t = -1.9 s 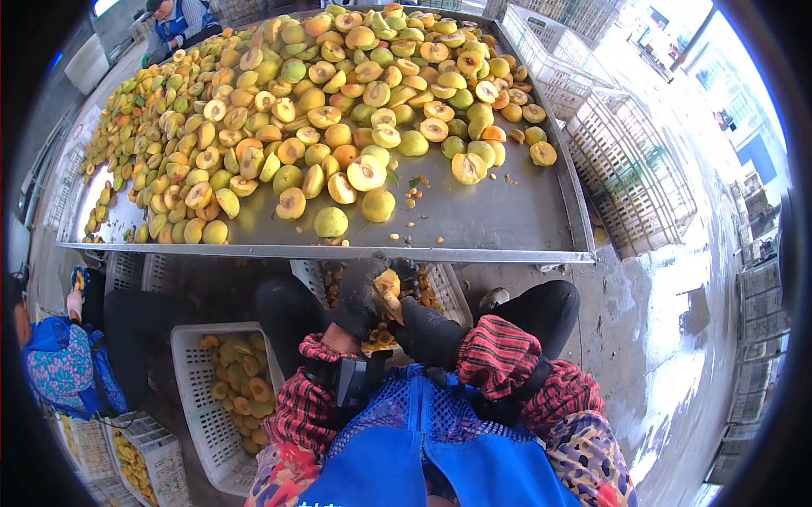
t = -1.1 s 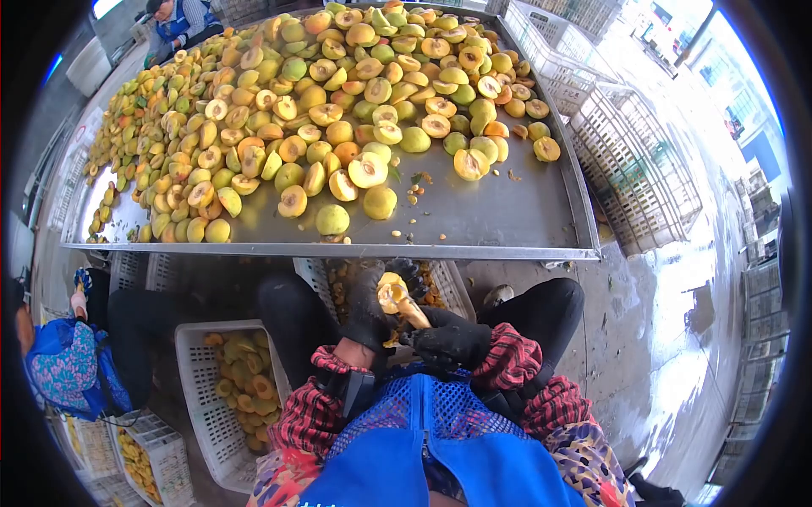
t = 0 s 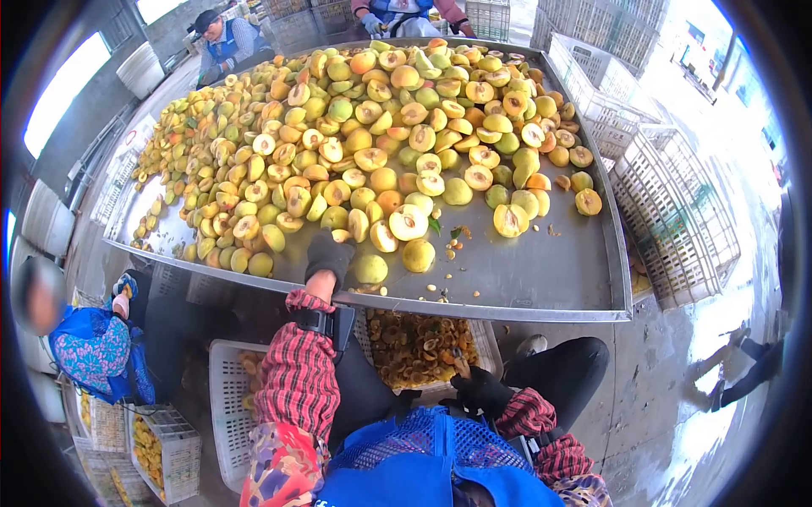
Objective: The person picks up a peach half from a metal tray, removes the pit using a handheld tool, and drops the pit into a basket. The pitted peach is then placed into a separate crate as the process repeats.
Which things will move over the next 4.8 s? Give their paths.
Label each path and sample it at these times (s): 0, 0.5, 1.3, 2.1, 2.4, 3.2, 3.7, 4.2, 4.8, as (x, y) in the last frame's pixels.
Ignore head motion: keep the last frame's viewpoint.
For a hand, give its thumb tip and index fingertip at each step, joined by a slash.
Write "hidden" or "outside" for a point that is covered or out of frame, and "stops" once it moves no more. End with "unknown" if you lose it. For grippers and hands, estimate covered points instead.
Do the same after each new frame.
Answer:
wooden-handled pitting tool: (461, 365) (480, 313) (514, 323) (472, 340) (448, 359) (438, 353) (429, 356) (423, 354) (415, 357)
yellow peach half: (339, 237) (435, 333) (483, 348) (426, 342) (425, 347) (422, 348) (417, 344) (414, 337) (408, 343)
left hand: (351, 243)/(335, 234) (431, 333)/(432, 298) (420, 352)/(429, 346) (399, 314)/(438, 302) (399, 317)/(435, 303) (405, 325)/(432, 312) (433, 342)/(430, 337) (422, 335)/(418, 323) (416, 340)/(413, 327)
right hand: (454, 381)/(456, 383) (462, 339)/(456, 323) (507, 344)/(489, 332) (459, 365)/(452, 348) (445, 386)/(450, 363) (435, 383)/(445, 362) (429, 379)/(439, 363) (421, 382)/(426, 367) (417, 380)/(427, 367)

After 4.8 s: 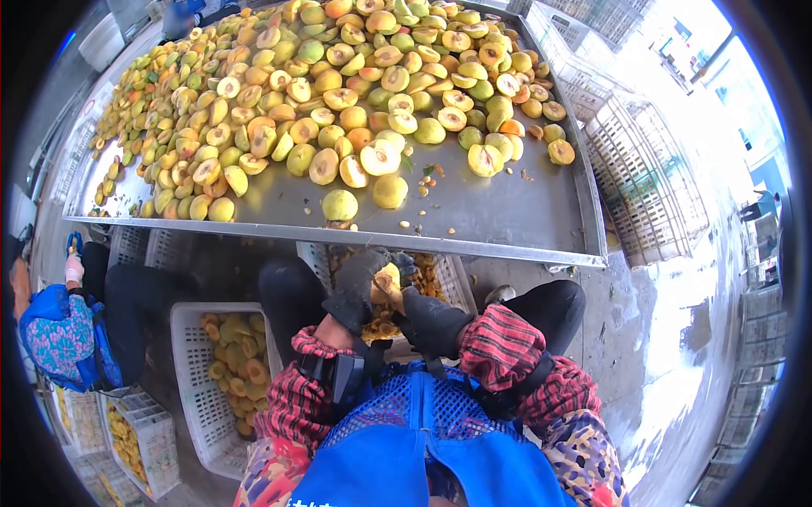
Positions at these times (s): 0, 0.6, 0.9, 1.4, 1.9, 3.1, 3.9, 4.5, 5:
wooden-handled pitting tool: (393, 295) (391, 302) (389, 306) (391, 309) (385, 305) (430, 313) (442, 306) (471, 303) (487, 266)
greenish-yellow peach half: (339, 205) (339, 205) (339, 205) (339, 205) (339, 205) (339, 205) (360, 215) (384, 226) (402, 269)
left hand: (393, 277)/(389, 263) (396, 288)/(394, 279) (385, 281)/(381, 268) (395, 298)/(389, 276) (387, 284)/(386, 276) (290, 237)/(281, 217) (419, 223)/(399, 195) (367, 213)/(404, 196) (418, 282)/(417, 238)
right hand: (396, 321)/(406, 307) (389, 327)/(384, 325) (385, 330)/(390, 323) (392, 338)/(392, 331) (382, 327)/(382, 333) (421, 326)/(425, 329) (435, 319)/(436, 324) (462, 316)/(458, 320) (470, 290)/(465, 274)

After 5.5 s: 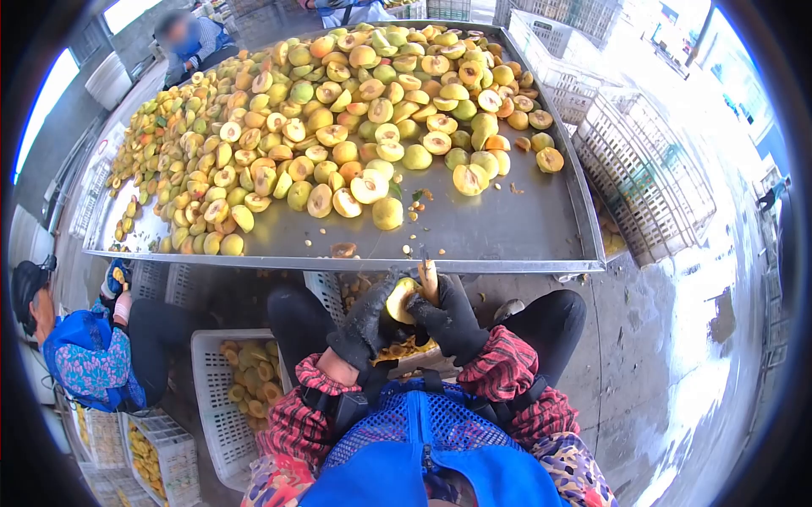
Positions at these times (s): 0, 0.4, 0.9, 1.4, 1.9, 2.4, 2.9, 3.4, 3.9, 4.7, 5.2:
wooden-handled pitting tool: (429, 279) (419, 296) (403, 304) (397, 307) (391, 314) (389, 319) (387, 322) stops
greenish-yellow peach half: (403, 300) (374, 297) (378, 298) (383, 302) (383, 307) (379, 304) (376, 305) (377, 302) (378, 312) (384, 308) (383, 303)
left hand: (418, 319)/(417, 286) (392, 288)/(402, 274) (367, 273)/(392, 263) (370, 282)/(392, 275) (383, 295)/(388, 287) (389, 298)/(388, 291) (388, 303)/(384, 296) (382, 300)/(376, 294) (379, 299)/(382, 293) (385, 303)/(385, 296) (380, 299)/(382, 286)
right hand: (408, 303)/(410, 287) (417, 324)/(417, 307) (407, 329)/(414, 316) (398, 337)/(408, 320) (395, 342)/(402, 325) (391, 346)/(395, 333) (387, 347)/(391, 336) (386, 348)/(387, 338) (389, 353)/(392, 342) (380, 351)/(380, 352) (380, 346)/(380, 347)

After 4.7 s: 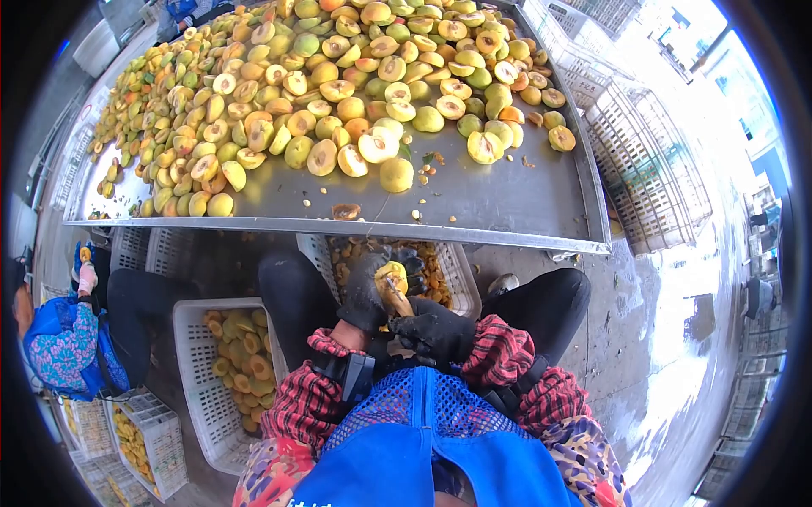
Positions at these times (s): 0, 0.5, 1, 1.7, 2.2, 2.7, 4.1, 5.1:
wooden-handled pitting tool: (398, 300) (398, 297) (397, 300) (402, 300) (445, 268) hidden (445, 261) (410, 281)
greenish-yellow peach half: (391, 278) (391, 272) (389, 272) (396, 275) (397, 283) (293, 288) hidden hidden
pale yellow peach half: (351, 161) (351, 161) (351, 161) (351, 161) (351, 161) (351, 161) (348, 207) (392, 268)
left hand: (393, 272)/(393, 264) (389, 268)/(391, 253) (380, 263)/(389, 256) (387, 264)/(397, 251) (399, 268)/(409, 258) (271, 269)/(289, 251) (332, 202)/(355, 188) (406, 266)/(401, 249)
right hand: (393, 326)/(390, 326) (395, 320)/(393, 321) (394, 322)/(389, 320) (402, 320)/(393, 324) (435, 293)/(428, 304) (436, 327)/(437, 317) (448, 289)/(445, 283) (413, 310)/(401, 272)

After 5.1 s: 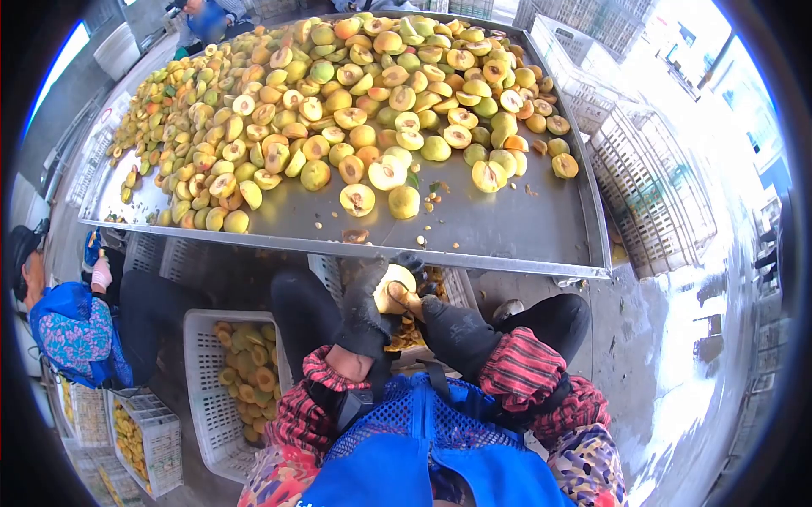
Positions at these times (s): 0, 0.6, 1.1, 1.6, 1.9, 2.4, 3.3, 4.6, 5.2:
wooden-handled pitting tool: (410, 302) (407, 313) (404, 318) (408, 326) (410, 330) (404, 327) (399, 325) (429, 326) (429, 327)
pale yellow peach half: (393, 289) (397, 295) (395, 293) (395, 308) (397, 317) (399, 303) (395, 292) hidden hidden
left hand: (406, 288)/(403, 272) (407, 295)/(399, 281) (393, 292)/(392, 273) (407, 314)/(405, 293) (404, 318)/(406, 298) (401, 305)/(396, 283) (391, 296)/(383, 280) (389, 318)/(388, 305) (223, 350)/(214, 345)
right hand: (411, 328)/(401, 293) (414, 340)/(406, 312) (395, 347)/(393, 337) (410, 353)/(412, 341) (421, 357)/(421, 346) (401, 351)/(400, 350) (392, 344)/(387, 342) (419, 337)/(422, 337) (423, 343)/(429, 341)

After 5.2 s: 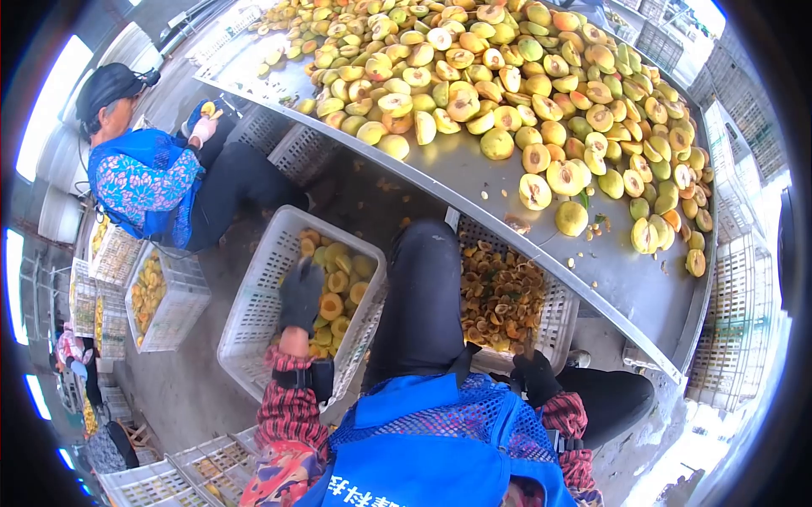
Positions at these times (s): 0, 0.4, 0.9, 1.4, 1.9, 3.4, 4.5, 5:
wooden-handled pitting tool: (529, 345) (539, 341) (565, 340) (609, 316) (601, 316) (556, 343) (536, 340) (541, 335)
yellow peach half: (534, 191) (534, 191) (556, 209) (570, 303) (561, 335) (539, 318) (534, 314) (538, 310)
left hand: (317, 268)/(307, 258) (509, 166)/(502, 153) (567, 209)/(569, 196) (550, 305)/(569, 287) (562, 363)/(576, 329) (544, 313)/(554, 303) (546, 317)/(549, 309) (547, 312)/(548, 302)
right hand: (517, 357)/(520, 357) (526, 350)/(524, 355) (556, 347)/(551, 348) (590, 334)/(583, 315) (587, 347)/(590, 326) (538, 371)/(546, 364) (521, 363)/(528, 357) (530, 353)/(540, 351)

